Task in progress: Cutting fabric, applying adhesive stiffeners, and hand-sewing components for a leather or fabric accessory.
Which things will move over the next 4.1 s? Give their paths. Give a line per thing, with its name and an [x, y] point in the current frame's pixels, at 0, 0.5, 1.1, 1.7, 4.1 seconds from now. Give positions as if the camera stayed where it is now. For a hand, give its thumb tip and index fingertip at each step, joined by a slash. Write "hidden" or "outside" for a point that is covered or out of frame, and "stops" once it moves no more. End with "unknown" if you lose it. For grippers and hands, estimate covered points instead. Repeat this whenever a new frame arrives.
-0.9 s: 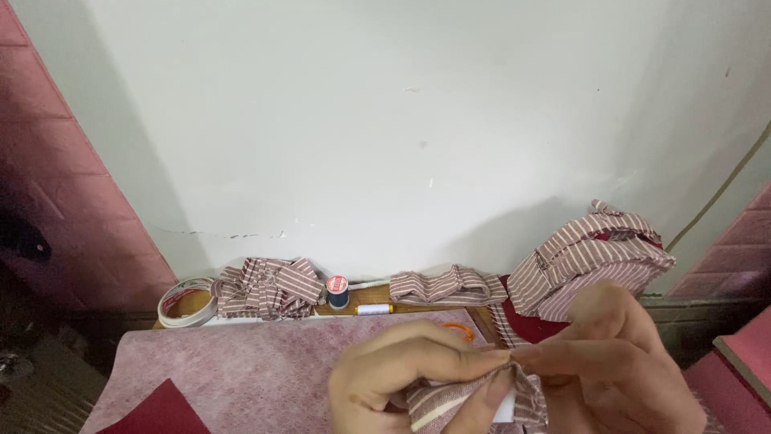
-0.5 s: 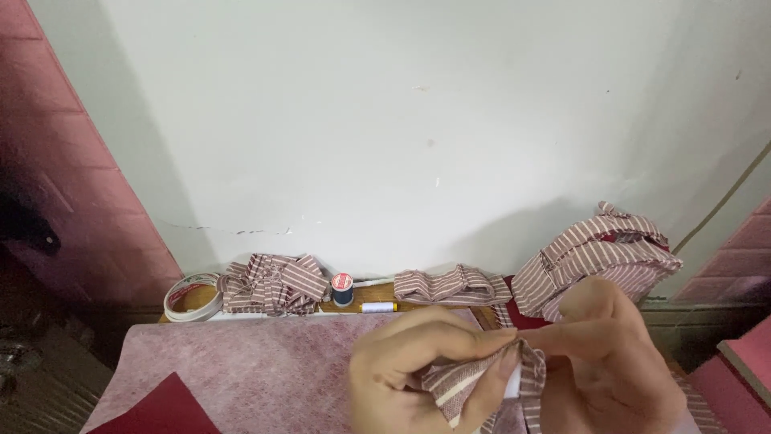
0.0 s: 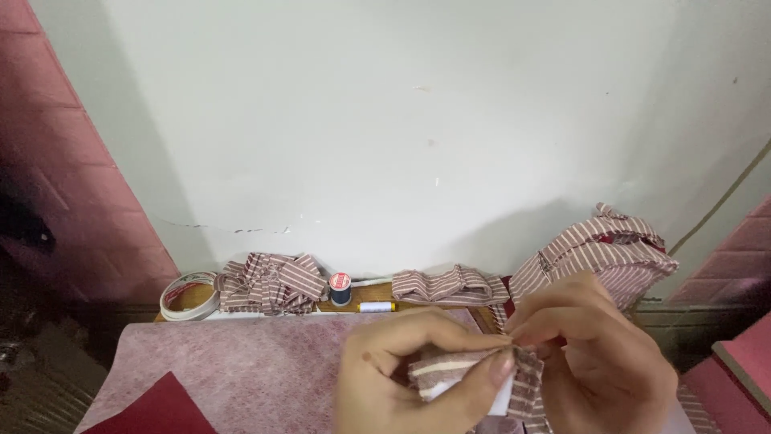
striped fabric strip with white stiffener: [484, 376] [454, 341] [453, 343] [469, 353] [405, 313]
left hand: [516, 354]/[508, 348] [476, 320]/[472, 312] [477, 315]/[473, 311] [492, 336]/[488, 333] [423, 285]/[427, 269]
right hand: [536, 334]/[519, 343] [529, 342]/[497, 303] [524, 273]/[521, 248] [511, 321]/[505, 325] [588, 358]/[616, 379]

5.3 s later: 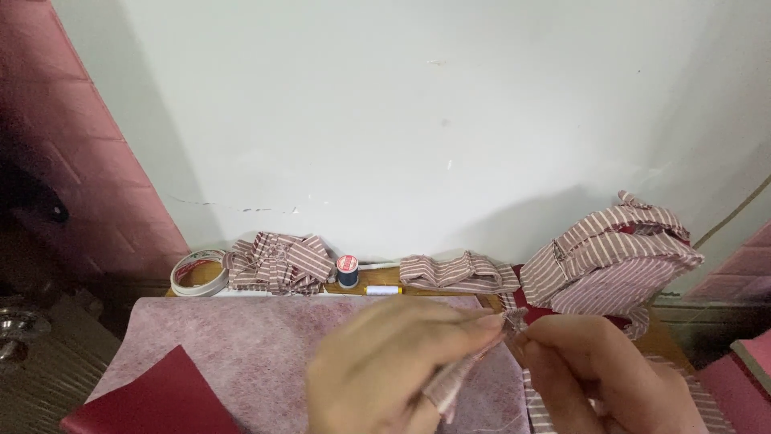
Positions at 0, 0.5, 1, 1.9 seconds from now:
striped fabric strip with white stiffener: [467, 364] [490, 359] [427, 323] [449, 358]
sewing needle with thread: [516, 330] [512, 312] [482, 288] [517, 338]
left hand: [471, 349]/[493, 332] [507, 330]/[508, 327] [469, 307]/[460, 290] [484, 336]/[486, 325]
right hand: [529, 348]/[527, 345] [519, 335]/[513, 344] [584, 377]/[572, 339] [531, 376]/[527, 356]

